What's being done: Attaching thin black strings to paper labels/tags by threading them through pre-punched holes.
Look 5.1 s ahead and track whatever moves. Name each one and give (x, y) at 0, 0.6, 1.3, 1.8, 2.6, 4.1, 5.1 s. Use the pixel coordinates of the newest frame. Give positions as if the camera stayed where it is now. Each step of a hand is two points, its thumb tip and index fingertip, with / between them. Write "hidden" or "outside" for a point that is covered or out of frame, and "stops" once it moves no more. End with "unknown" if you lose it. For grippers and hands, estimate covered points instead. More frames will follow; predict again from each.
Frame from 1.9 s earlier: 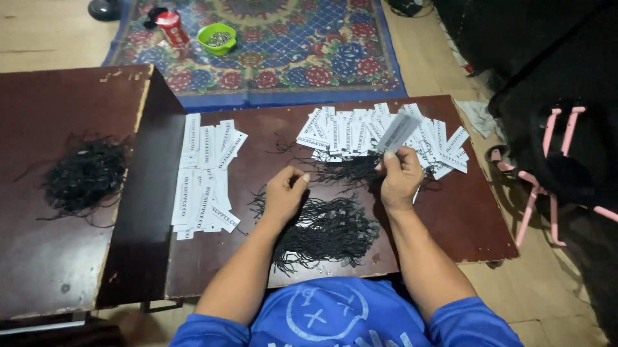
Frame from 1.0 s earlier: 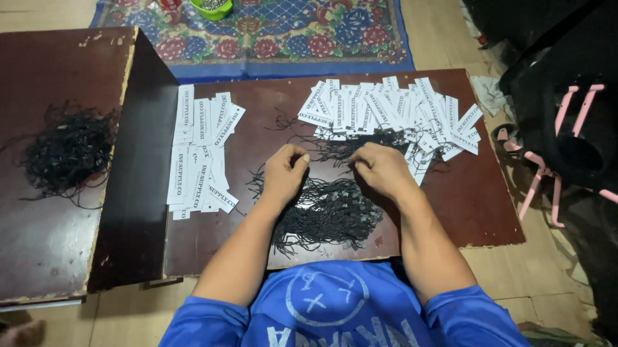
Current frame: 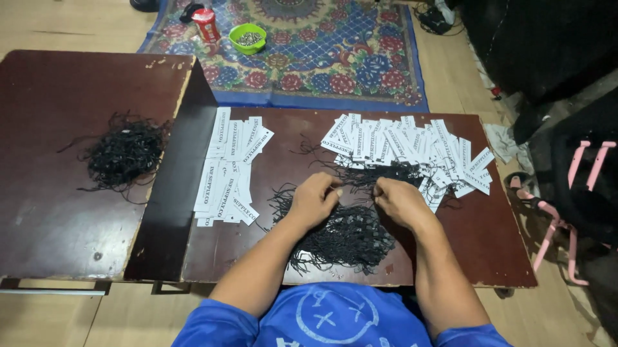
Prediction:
single thin black string: (373, 196) (354, 195) (343, 192) (361, 176) (350, 184) (343, 192) (347, 196)
left hand: (341, 191)/(339, 184) (350, 205)/(352, 194) (345, 192)/(348, 192) (323, 177)/(327, 177) (327, 185)/(332, 177) (342, 192)/(338, 196) (369, 279)/(381, 269)
right hand: (379, 203)/(379, 200) (364, 187)/(360, 185) (346, 206)/(345, 184) (403, 170)/(398, 165) (373, 188)/(367, 183) (344, 196)/(345, 197) (348, 193)/(349, 197)

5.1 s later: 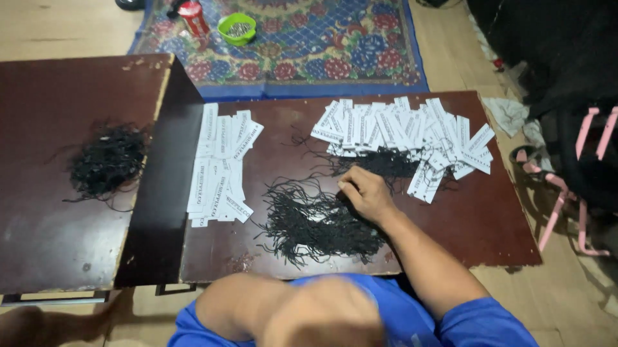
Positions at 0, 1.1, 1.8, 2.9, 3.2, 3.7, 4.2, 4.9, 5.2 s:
white printed paper tag: hidden hidden hidden (234, 134) (296, 154) (329, 190) (324, 191) (335, 199) (329, 203)
single thin black string: (342, 185) (343, 184) (343, 184) (341, 183) (342, 181) (344, 180) (345, 173) (341, 180) (337, 181)
left hand: (351, 282)/(367, 267) (245, 140)/(242, 145) (247, 150)/(230, 145) (243, 149)/(236, 145) (283, 163)/(281, 153) (334, 176)/(342, 170) (324, 176)/(332, 168) (340, 190)/(340, 174) (332, 181)/(341, 179)
right hand: (342, 183)/(344, 186) (344, 179)/(344, 183) (343, 179)/(343, 183) (342, 181)/(342, 185) (345, 178)/(344, 183) (344, 176)/(343, 179) (348, 171)/(347, 173) (341, 177)/(343, 178) (339, 180)/(341, 183)

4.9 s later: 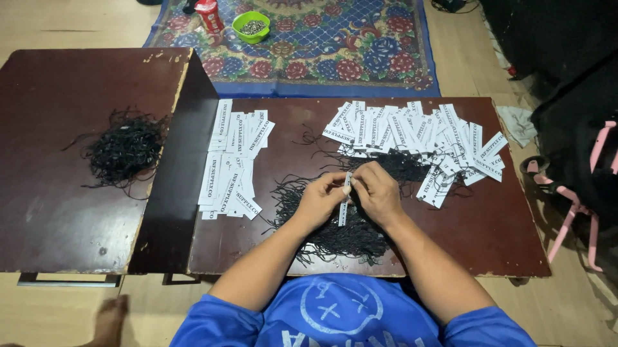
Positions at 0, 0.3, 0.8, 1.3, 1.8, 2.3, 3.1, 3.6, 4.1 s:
white printed paper tag: (345, 200) (339, 203) (334, 207) (352, 157) (383, 136) (398, 131) stops
single thin black string: (351, 181) (348, 181) (345, 188) (364, 185) (384, 173) hidden hidden hidden hidden
bundle of thin black strings: (334, 227) (334, 227) (334, 227) (334, 227) (334, 227) (334, 227) (328, 226) (336, 224) (340, 214)
left hand: (350, 190)/(351, 175) (342, 181)/(352, 179) (341, 183)/(341, 188) (307, 159)/(308, 162) (299, 155)/(297, 158) (302, 157)/(303, 158) (326, 178)/(328, 173) (339, 254)/(339, 201) (338, 245)/(332, 192)
right hand: (352, 178)/(353, 179) (350, 181)/(351, 184) (347, 188)/(348, 180) (364, 175)/(366, 175) (388, 158)/(393, 154) (417, 147)/(425, 139) (349, 212)/(346, 192) (353, 248)/(347, 206) (361, 232)/(356, 197)

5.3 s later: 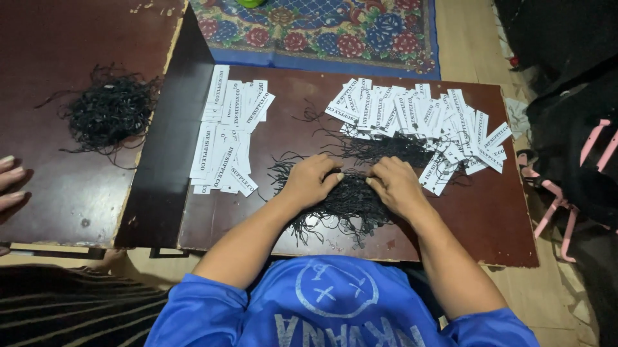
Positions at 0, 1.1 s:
left hand: (342, 174)/(340, 169) (350, 191)/(350, 181)

